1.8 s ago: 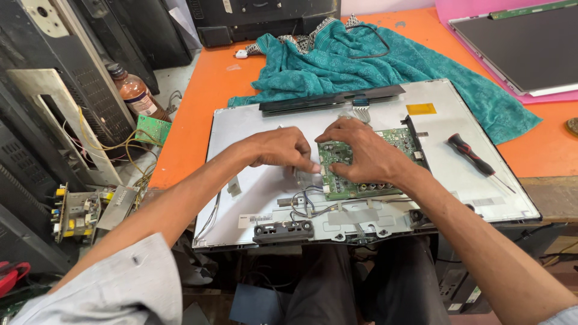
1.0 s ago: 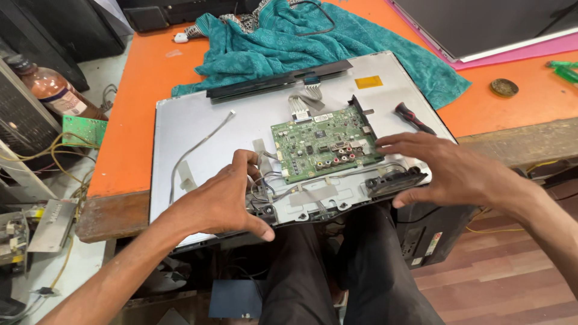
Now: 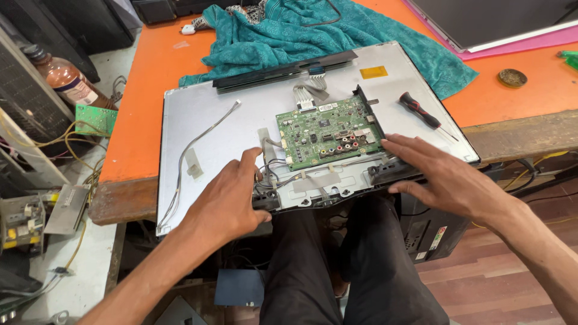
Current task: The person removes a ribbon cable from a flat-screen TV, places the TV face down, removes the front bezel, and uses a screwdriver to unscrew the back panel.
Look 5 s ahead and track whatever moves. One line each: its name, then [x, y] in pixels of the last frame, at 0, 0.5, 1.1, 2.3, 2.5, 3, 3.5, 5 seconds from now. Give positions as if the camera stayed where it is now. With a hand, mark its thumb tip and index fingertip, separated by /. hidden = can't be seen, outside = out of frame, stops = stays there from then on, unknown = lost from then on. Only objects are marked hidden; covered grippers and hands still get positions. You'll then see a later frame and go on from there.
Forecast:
left hand: [267, 220]/[255, 155] [268, 221]/[259, 156] [269, 217]/[258, 164] [318, 215]/[313, 204] [316, 212]/[312, 203] [311, 214]/[313, 207] [314, 215]/[316, 209] [328, 208]/[329, 196]
right hand: [392, 190]/[386, 140] [394, 195]/[379, 143] [398, 187]/[386, 145] [337, 210]/[331, 198] [334, 210]/[329, 200] [329, 210]/[326, 200] [327, 208]/[325, 199] [347, 205]/[344, 202]

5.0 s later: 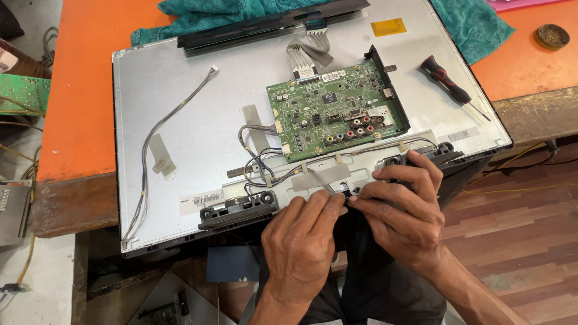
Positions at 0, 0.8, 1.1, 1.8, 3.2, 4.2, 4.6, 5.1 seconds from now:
left hand: [335, 208]/[336, 195] [342, 206]/[336, 192] [342, 200]/[335, 188] [249, 220]/[227, 186] [243, 202]/[226, 186] [251, 201]/[240, 189] [254, 200]/[243, 188] [252, 205]/[241, 191]
right hand: [356, 202]/[354, 201] [355, 201]/[353, 200] [354, 200]/[356, 192] [415, 172]/[413, 137] [415, 147]/[407, 131] [329, 58]/[338, 61] [323, 57]/[329, 62] [309, 19]/[321, 38]

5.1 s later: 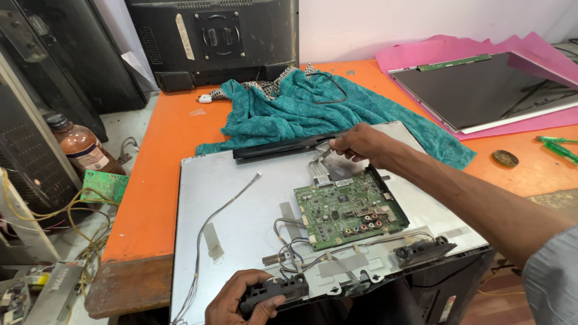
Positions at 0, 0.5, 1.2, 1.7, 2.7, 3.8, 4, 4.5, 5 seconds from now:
green circuit board with bracket and speakers: [347, 217] [352, 221] [356, 222] [367, 224] [341, 216] [357, 226] [358, 226] [359, 224] [362, 224]
grey ribbon cable: [322, 162] [325, 166] [326, 169] [332, 162] [331, 148] [327, 158] [331, 156] [348, 155] [358, 166]
left hand: [280, 292]/[269, 279] [287, 312]/[280, 286] [289, 304]/[276, 282] [304, 295]/[289, 273] [275, 109]/[256, 99] [290, 282]/[278, 265] [284, 279]/[268, 265] [278, 278]/[268, 264] [277, 277]/[269, 266]
right hand: [327, 142]/[336, 154] [335, 164]/[343, 157] [334, 174]/[326, 168] [351, 170]/[340, 169] [331, 149]/[336, 137] [338, 159]/[325, 145] [332, 167]/[327, 149] [335, 157]/[337, 145] [427, 300]/[434, 208]

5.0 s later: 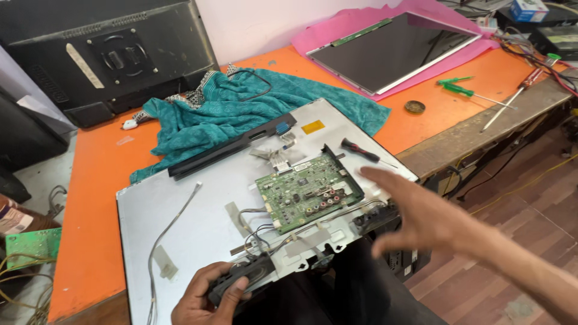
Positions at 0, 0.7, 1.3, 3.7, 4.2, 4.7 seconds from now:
green circuit board with bracket and speakers: [307, 200] [308, 196] [307, 172] outside hidden hidden
grey ribbon cable: [283, 152] [283, 152] [281, 133] hidden hidden hidden
left hand: [241, 274]/[232, 267] [248, 251]/[234, 246] [238, 216]/[227, 205] unknown
right hand: [371, 248]/[358, 168] [354, 221]/[326, 195] [342, 180]/[334, 173] outside unknown

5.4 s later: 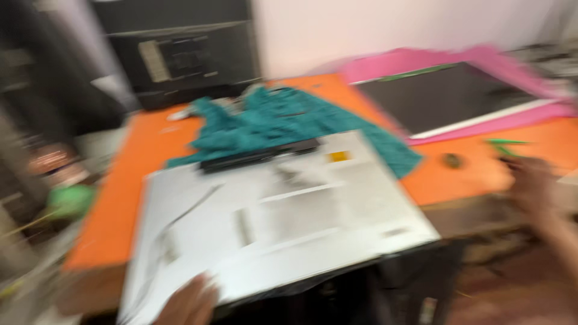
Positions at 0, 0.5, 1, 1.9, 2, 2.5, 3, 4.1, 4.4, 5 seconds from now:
flat-screen TV panel: [275, 221] [296, 210] [296, 221] [286, 220] [285, 220] [287, 221] [290, 220] [271, 216] [263, 204] [255, 109]
black and red screwdriver: [511, 164] hidden hidden hidden hidden hidden hidden [506, 183] stops
left hand: [237, 248]/[210, 206] outside/[167, 300] [152, 319]/[151, 299] [171, 258]/[173, 240] [207, 211]/[209, 190] [235, 163]/[240, 147] [234, 160]/[241, 151] [245, 306]/[245, 269] [212, 269]/[222, 247] [176, 80]/[182, 57]

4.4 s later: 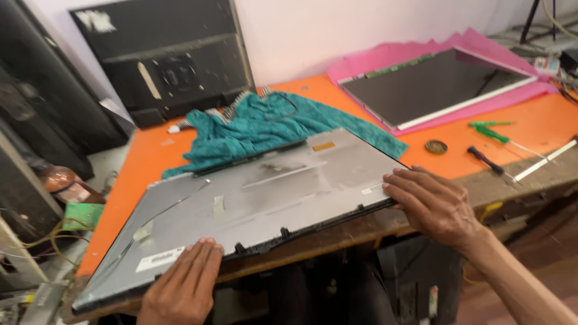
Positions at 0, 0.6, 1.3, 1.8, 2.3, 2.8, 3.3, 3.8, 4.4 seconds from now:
flat-screen TV panel: [253, 203] [231, 112] [224, 113] [225, 99] [262, 169] [269, 190] [272, 192] [255, 196] [255, 196]
black TV front bezel: hidden [231, 112] [225, 114] [226, 100] [263, 169] [270, 190] [268, 192] [245, 195] [244, 179]
left hand: [206, 265]/[214, 244] [157, 96]/[161, 76] [86, 133]/[64, 139] [66, 115]/[63, 124] [129, 147]/[123, 163] [158, 162]/[148, 181] [156, 172]/[151, 182] [167, 174]/[151, 197] [161, 176]/[151, 194]
right hand: [394, 199]/[388, 184] [353, 47]/[355, 32] [363, 41]/[354, 38] [365, 12]/[366, 36] [346, 69]/[359, 94] [329, 108]/[346, 124] [330, 120]/[347, 125] [347, 228]/[338, 206] [388, 133]/[381, 117]

